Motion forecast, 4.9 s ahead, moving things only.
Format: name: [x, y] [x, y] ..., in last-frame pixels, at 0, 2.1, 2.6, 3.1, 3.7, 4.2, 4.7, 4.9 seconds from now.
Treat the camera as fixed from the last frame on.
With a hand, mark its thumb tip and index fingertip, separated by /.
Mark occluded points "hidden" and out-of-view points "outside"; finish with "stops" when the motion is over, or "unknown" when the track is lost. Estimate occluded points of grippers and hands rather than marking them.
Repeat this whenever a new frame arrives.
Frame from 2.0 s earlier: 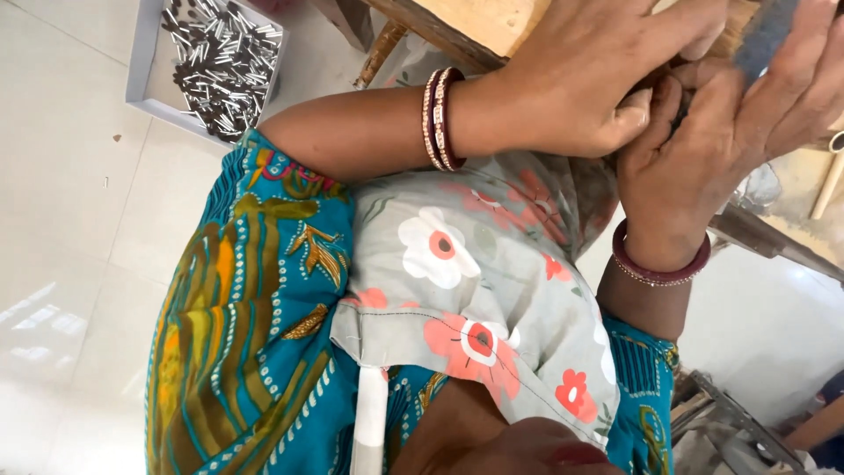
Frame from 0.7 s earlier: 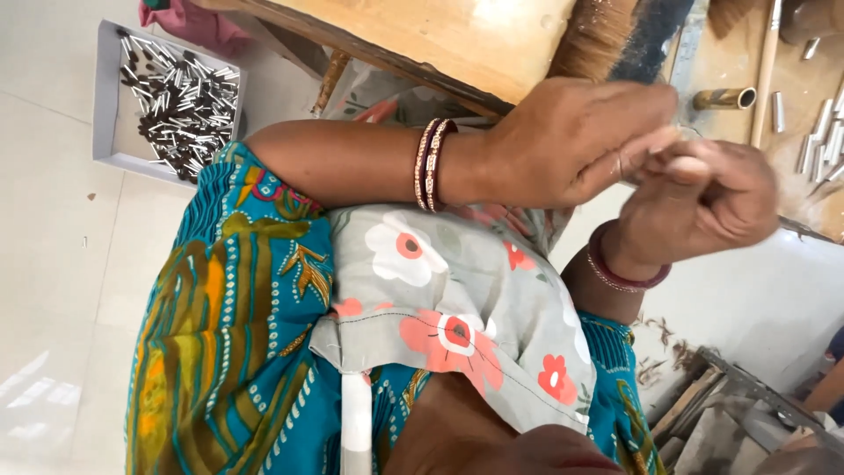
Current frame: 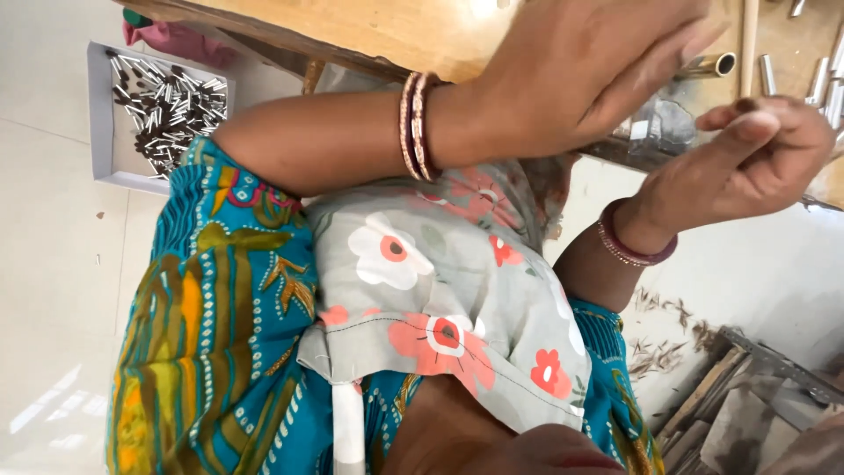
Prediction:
brass tube: [709, 65] [722, 80] [706, 69] [713, 53] stops
small tuft of brown bristles: [745, 107] hidden hidden [749, 109] [701, 118] [690, 124] [681, 129] [677, 131]
silver metal ferrule: hidden hidden hidden hidden hidden hidden outside [653, 123]
left hand: [683, 80]/[689, 33] outside unknown
right hand: [749, 136]/[747, 119] [673, 73]/[704, 85] [699, 77]/[726, 69] [786, 127]/[764, 124] [679, 155]/[689, 126] [764, 150]/[737, 142] [715, 137]/[721, 122] [705, 155]/[696, 129]

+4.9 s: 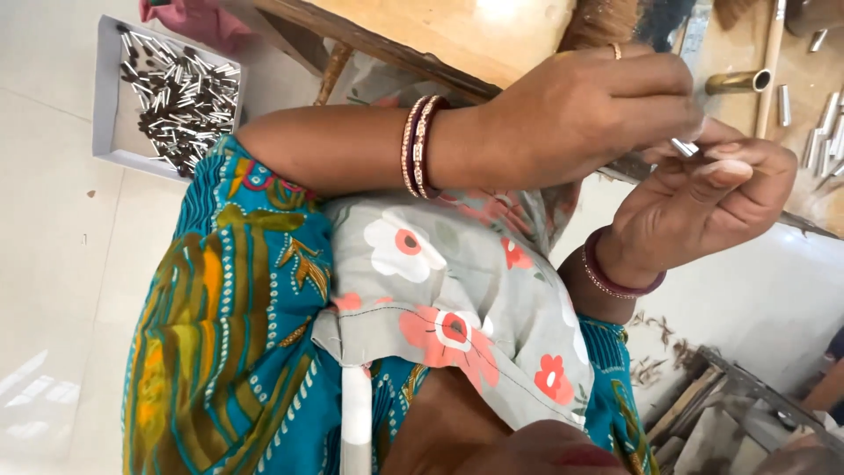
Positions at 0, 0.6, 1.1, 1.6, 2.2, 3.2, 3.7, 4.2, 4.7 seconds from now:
thin wooden stick with metal tip: [770, 66] [770, 66] [770, 66] [770, 66] [770, 66] [665, 146] [769, 51] [768, 136] [768, 136]
small tuft of brown bristles: [704, 157] [703, 166] [702, 174] [707, 176] hidden [662, 70] [667, 52] [680, 96] [690, 132]
silver metal ferrule: [683, 146] [682, 155] [661, 149] [665, 156] [684, 98] [658, 26] [669, 77] [660, 171] [659, 181]
left hand: [645, 145]/[682, 126] [654, 157]/[685, 131] [647, 155]/[660, 137] [656, 172]/[670, 144] [673, 121]/[671, 107] [650, 50]/[651, 43] [663, 105]/[654, 95] [662, 144]/[651, 143] [662, 167]/[663, 149]
right hand: [732, 181]/[723, 156] [706, 181]/[722, 167] [683, 221]/[759, 151] [642, 277]/[800, 168] [727, 150]/[738, 123] [665, 169]/[678, 172] [760, 143]/[787, 116] [638, 190]/[657, 153] [637, 201]/[650, 157]

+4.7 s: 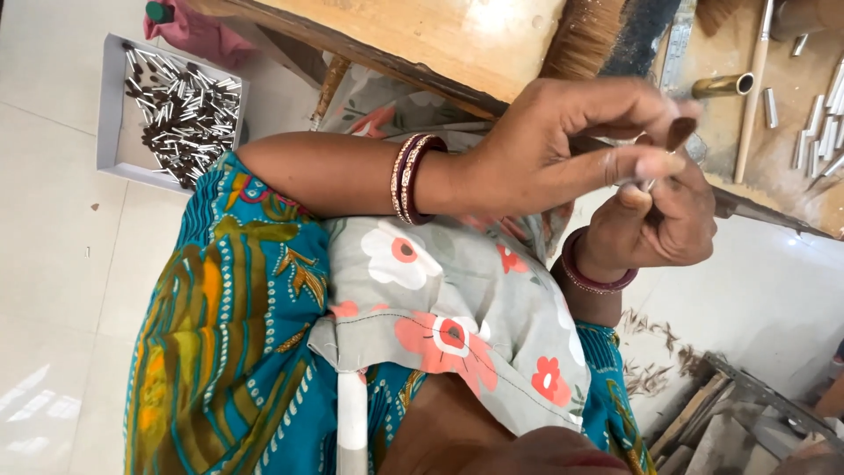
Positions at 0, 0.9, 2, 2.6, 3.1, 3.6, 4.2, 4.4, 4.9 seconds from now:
small tuft of brown bristles: [681, 131] [654, 190] hidden hidden hidden hidden hidden hidden hidden
silver metal ferrule: [651, 178] [647, 212] hidden hidden hidden hidden hidden hidden hidden
small tuft of brown bristles: hidden hidden hidden hidden hidden hidden [666, 132] [692, 126] [740, 114]
left hand: [653, 164]/[654, 148] [572, 205]/[566, 199] [614, 56]/[638, 8] [624, 105]/outside [562, 64]/outside [572, 87]/[574, 69] [640, 137]/[656, 113] [641, 135]/[647, 122] [664, 151]/[652, 145]
right hand: [632, 198]/[644, 156] [649, 224]/[655, 215] unknown

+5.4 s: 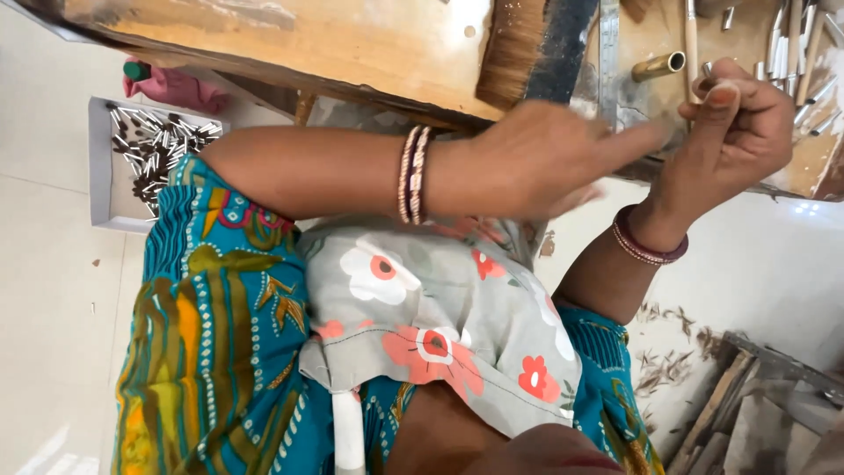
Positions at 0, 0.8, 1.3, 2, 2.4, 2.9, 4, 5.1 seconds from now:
brass tube: [658, 66] [661, 76] [663, 82] [666, 101] [661, 101] [661, 101] [643, 80] [643, 80]
small tuft of brown bristles: [705, 90] hidden hidden hidden hidden hidden [668, 133] hidden
left hand: [587, 191]/[647, 131] [686, 77]/[717, 40] unknown
right hand: [725, 88]/[722, 89] [644, 103]/[679, 83] [639, 94]/[674, 74] [622, 90]/[651, 96] [615, 95]/[649, 103] [616, 89]/[647, 101] [708, 155]/[685, 145] [717, 152]/[693, 152]

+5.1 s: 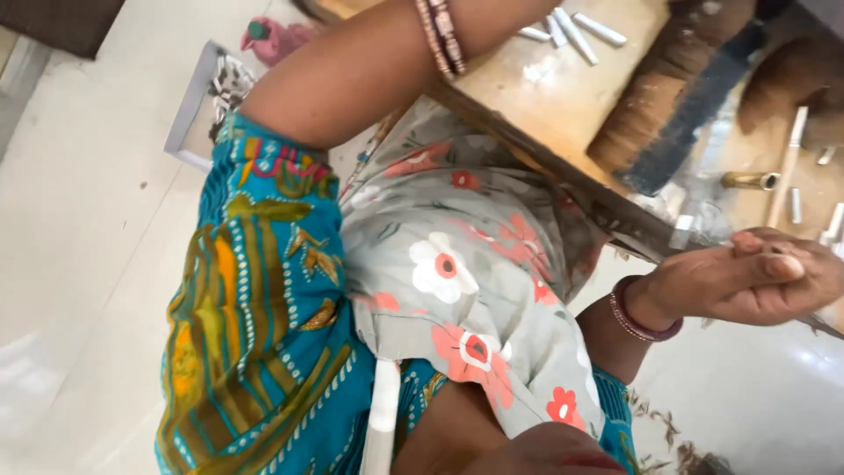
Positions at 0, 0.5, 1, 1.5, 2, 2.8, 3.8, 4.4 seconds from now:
thin wooden stick with metal tip: [786, 168] [786, 168] [786, 168] [786, 168] [786, 168] [786, 168] [697, 219] [788, 191]
small tuft of brown bristles: hidden [761, 246] [738, 240] [715, 234] [720, 240] [729, 249] [696, 153] [695, 121]
silver metal ferrule: hidden hidden [670, 245] [696, 223] [690, 232] [698, 231] [696, 115] [696, 140]
right hand: [809, 267]/[779, 260] [780, 257]/[766, 252] [747, 246]/[738, 235] [735, 251]/[731, 235] [699, 248]/[717, 235] [663, 309]/[754, 232] [694, 243]/[712, 247] [774, 226]/[778, 226]

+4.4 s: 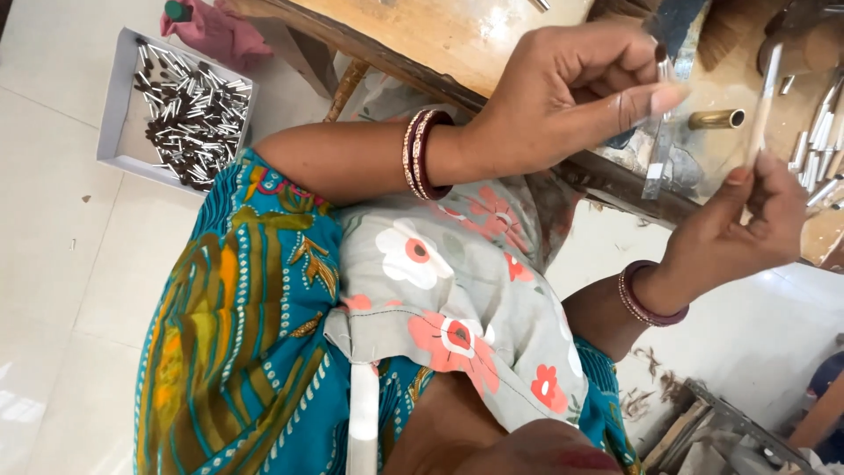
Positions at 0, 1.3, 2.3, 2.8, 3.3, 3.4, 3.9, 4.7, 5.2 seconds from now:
thin wooden stick with metal tip: [761, 121] [788, 133] stops
small tuft of brown bristles: [661, 54] [683, 162] [650, 199] [657, 154] hidden hidden hidden hidden hidden
silver metal ferrule: [663, 77] [664, 184] [644, 218] [648, 169] hidden hidden hidden hidden hidden
left hand: [669, 100]/[644, 107] [654, 197]/[628, 187] [568, 219]/[562, 213] [645, 170]/[645, 158] [585, 127]/[626, 47] [562, 145]/[629, 53] [622, 108]/[609, 5] [583, 104]/[587, 73] [646, 129]/[640, 96]
right hand: [747, 161]/[751, 160] [635, 208]/[634, 197] [645, 228]/[649, 223] [606, 195]/[629, 174] unknown

